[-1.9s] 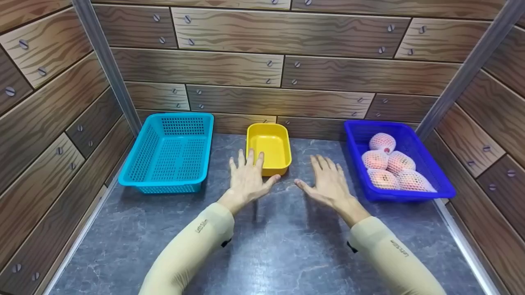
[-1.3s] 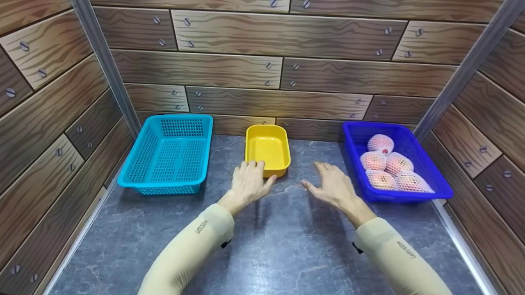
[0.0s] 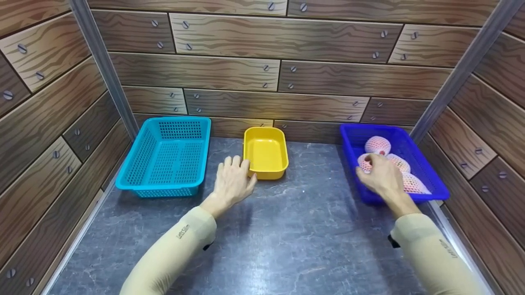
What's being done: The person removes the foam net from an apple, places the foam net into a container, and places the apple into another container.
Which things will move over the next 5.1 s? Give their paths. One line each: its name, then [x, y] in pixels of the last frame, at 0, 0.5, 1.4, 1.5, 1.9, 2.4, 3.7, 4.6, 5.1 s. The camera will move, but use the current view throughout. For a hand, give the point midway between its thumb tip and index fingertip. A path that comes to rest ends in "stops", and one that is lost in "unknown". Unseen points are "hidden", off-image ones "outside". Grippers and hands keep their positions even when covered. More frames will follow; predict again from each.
red-yellow apple: [378, 181] [378, 181] [378, 181] [378, 181] [378, 181] [375, 180] [383, 166] [353, 170] [325, 181]
white foam net: [377, 181] [377, 181] [377, 181] [377, 181] [377, 181] [373, 179] [380, 165] [349, 169] [322, 181]
left hand: [259, 174] [247, 173] [226, 175] [224, 175] [217, 176] [213, 177] [211, 179] stops
right hand: [367, 168] [384, 171] [387, 183] [386, 185] [384, 187] [383, 185] [384, 171] [353, 175] [328, 186]

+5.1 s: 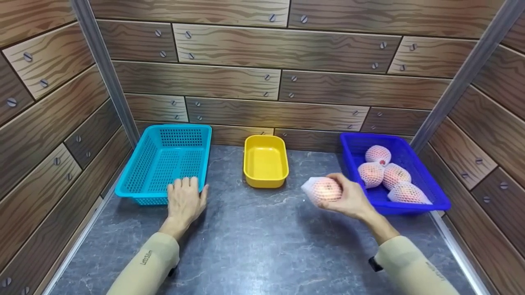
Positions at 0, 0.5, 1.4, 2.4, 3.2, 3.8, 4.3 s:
red-yellow apple: [326, 191] [301, 208] [285, 223] [285, 226] [284, 225] [289, 214] [292, 207]
white foam net: [322, 191] [298, 208] [283, 223] [283, 226] [282, 225] [287, 214] [289, 207]
left hand: [211, 189] [211, 190] [211, 191] [232, 186] [263, 211] [272, 214] [278, 208]
right hand: [328, 195] [304, 211] [290, 223] [291, 228] [291, 227] [294, 216] [296, 209]

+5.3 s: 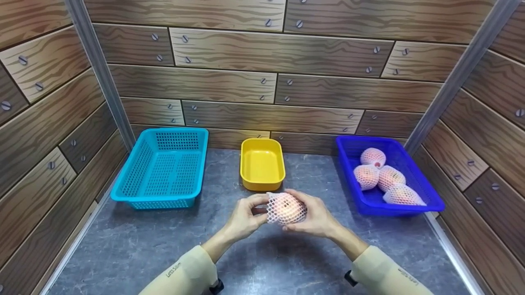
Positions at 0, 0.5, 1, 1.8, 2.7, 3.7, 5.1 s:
red-yellow apple: [288, 209] [285, 210] [280, 212] [273, 210] [264, 201] [239, 189] [182, 167]
white foam net: [286, 209] [286, 211] [285, 214] [282, 211] [278, 203] [286, 193] [274, 166]
left hand: [281, 210] [286, 212] [288, 214] [283, 214] [272, 203] [251, 190] [195, 168]
right hand: [291, 210] [292, 213] [291, 215] [294, 213] [302, 207] [309, 198] [293, 176]

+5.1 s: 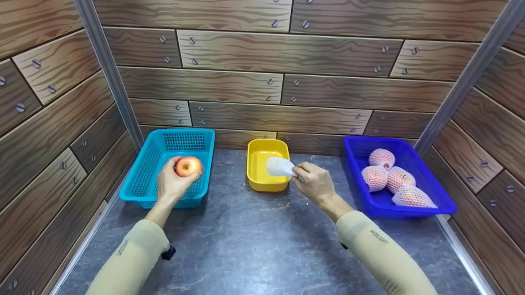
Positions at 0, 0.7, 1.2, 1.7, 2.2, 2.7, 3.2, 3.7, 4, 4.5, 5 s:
red-yellow apple: [189, 168] [181, 177] [188, 182] [190, 186] stops
white foam net: [281, 167] [275, 158] [275, 154] [275, 156] [270, 167] [269, 165] [270, 169] [276, 169] stops
left hand: [201, 169] [193, 176] [198, 184] [199, 188] [200, 188] [201, 188] [202, 185] [204, 173] [210, 179] [211, 189] [208, 195]
right hand: [300, 177] [291, 167] [286, 166] [282, 172] [278, 182] [273, 179] [277, 175] [288, 171] [301, 171] [328, 168] [360, 169]

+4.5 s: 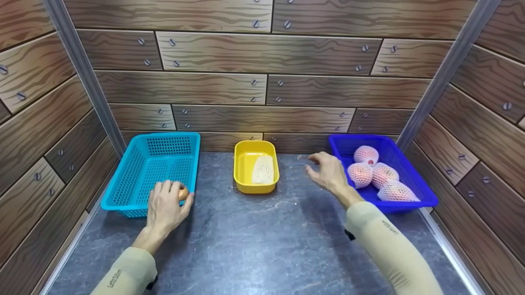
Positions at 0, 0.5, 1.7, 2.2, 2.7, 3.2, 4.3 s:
apple in white foam net: [360, 175] [360, 175] [359, 174] [358, 171] [357, 171] [357, 171] [359, 160]
right hand: [314, 167] [346, 167] [366, 175] [363, 175] [365, 176] [364, 175] [363, 161]

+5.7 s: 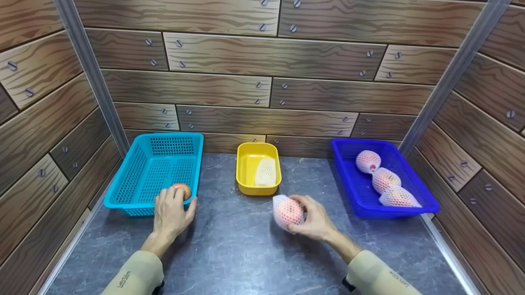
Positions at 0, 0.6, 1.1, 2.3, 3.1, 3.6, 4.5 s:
apple in white foam net: [289, 212] [277, 228] [276, 228] [278, 224] [279, 217] [281, 217] [278, 223]
left hand: [200, 202] [201, 202] [209, 201] [263, 214] [269, 216] [278, 216] [286, 226]
right hand: [296, 214] [286, 228] [281, 230] [284, 226] [286, 219] [286, 219] [285, 224]

